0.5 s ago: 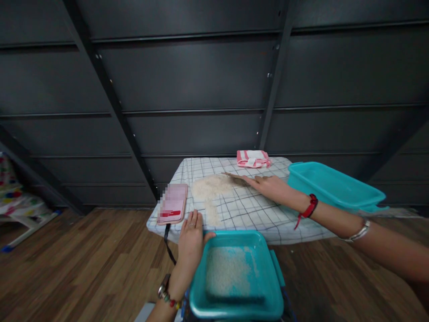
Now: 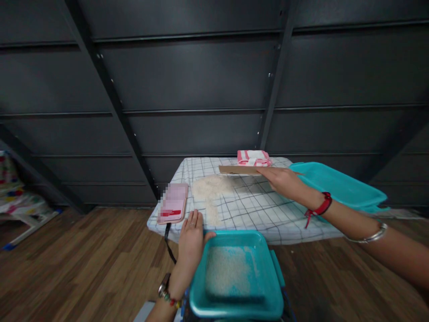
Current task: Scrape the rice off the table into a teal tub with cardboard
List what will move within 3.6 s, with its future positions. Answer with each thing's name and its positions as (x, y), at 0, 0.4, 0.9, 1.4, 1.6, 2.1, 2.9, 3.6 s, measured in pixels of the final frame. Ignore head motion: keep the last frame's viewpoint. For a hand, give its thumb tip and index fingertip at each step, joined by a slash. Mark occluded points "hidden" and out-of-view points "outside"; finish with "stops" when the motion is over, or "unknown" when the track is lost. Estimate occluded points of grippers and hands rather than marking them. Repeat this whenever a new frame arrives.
brown cardboard sheet: (256, 171) (242, 196) (239, 200) (238, 203) (241, 205) (250, 210) (267, 219) (281, 200)
right hand: (268, 176)/(256, 172) (260, 196)/(245, 196) (258, 200)/(244, 200) (259, 203)/(242, 202) (266, 205)/(247, 205) (277, 209)/(257, 210) (303, 214)/(279, 217) (310, 208)/(291, 204)

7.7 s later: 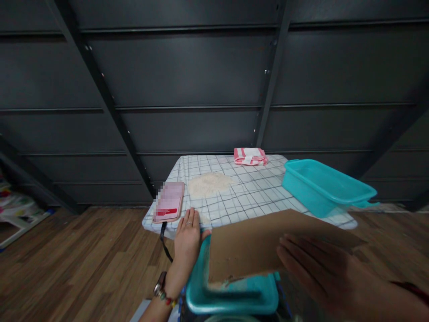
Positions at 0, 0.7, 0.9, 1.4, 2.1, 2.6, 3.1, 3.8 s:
brown cardboard sheet: (273, 244) (257, 180) (256, 180) (239, 198) (235, 200) (233, 201) (240, 210) (247, 214)
left hand: (206, 225)/(196, 212) (205, 226)/(197, 212) (205, 226)/(197, 212) (206, 226)/(197, 212) (208, 228)/(197, 212) (209, 227)/(189, 209) stops
right hand: (308, 267)/(275, 260) (269, 182)/(259, 182) (267, 180)/(259, 181) (258, 203)/(244, 200) (257, 199)/(243, 200) (250, 198)/(239, 200) (267, 203)/(253, 206) (275, 206)/(260, 211)

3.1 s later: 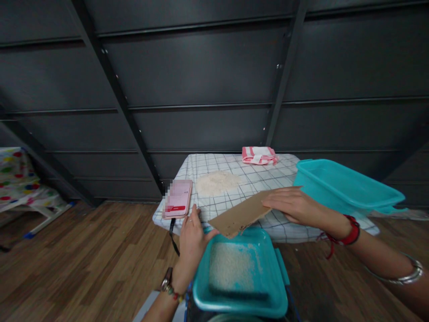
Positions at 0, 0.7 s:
right hand: (278, 204)/(263, 207) (287, 207)/(270, 212)

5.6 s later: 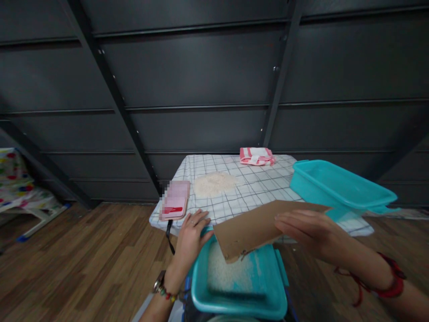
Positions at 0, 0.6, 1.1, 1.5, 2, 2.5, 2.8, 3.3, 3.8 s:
brown cardboard sheet: (264, 226) (265, 227) (272, 233) (272, 233) (273, 233) (273, 231) (274, 232) (289, 234) (289, 232)
left hand: (208, 229)/(211, 221) (202, 232)/(204, 215) (207, 228)/(209, 221) (210, 227)/(213, 232) (201, 230)/(204, 224) (207, 231)/(211, 219) (209, 232)/(207, 218) (210, 233)/(214, 227) (204, 234)/(209, 225)
right hand: (286, 227)/(276, 231) (290, 227)/(276, 233) (308, 242)/(280, 243) (306, 238)/(281, 238) (308, 237)/(285, 237) (299, 232)/(287, 237) (306, 236)/(285, 235) (325, 237)/(302, 235) (314, 233)/(301, 237)

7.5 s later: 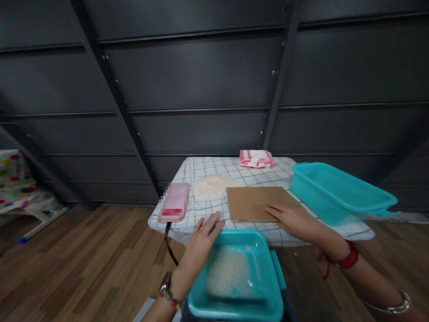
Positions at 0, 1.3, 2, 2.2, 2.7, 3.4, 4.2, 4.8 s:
left hand: (203, 235)/(224, 222) (227, 240)/(232, 234) (203, 233)/(212, 226) (202, 233)/(212, 228) (196, 241)/(197, 239) (187, 247)/(194, 237) (189, 249)/(194, 237) (199, 231)/(207, 227)
right hand: (276, 218)/(263, 212) (247, 237)/(237, 233) (247, 236)/(235, 233) (247, 236)/(234, 233) (243, 236)/(232, 232) stops

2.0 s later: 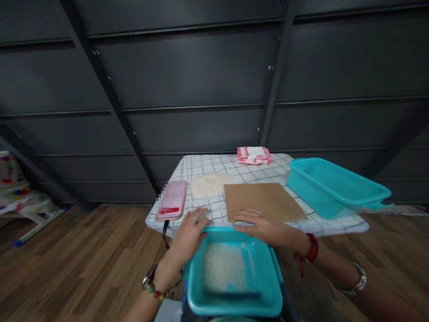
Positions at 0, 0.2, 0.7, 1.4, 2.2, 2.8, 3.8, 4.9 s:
left hand: (201, 230)/(210, 223) (201, 230)/(210, 225) (194, 238)/(196, 237) (185, 245)/(193, 235) (188, 246)/(193, 234) (197, 229)/(205, 224) stops
right hand: (245, 232)/(233, 229) (245, 232)/(232, 229) (241, 232)/(231, 229) (235, 233)/(226, 226) (236, 231)/(227, 230) (238, 231)/(228, 229) (242, 231)/(230, 230) (240, 226)/(229, 218)

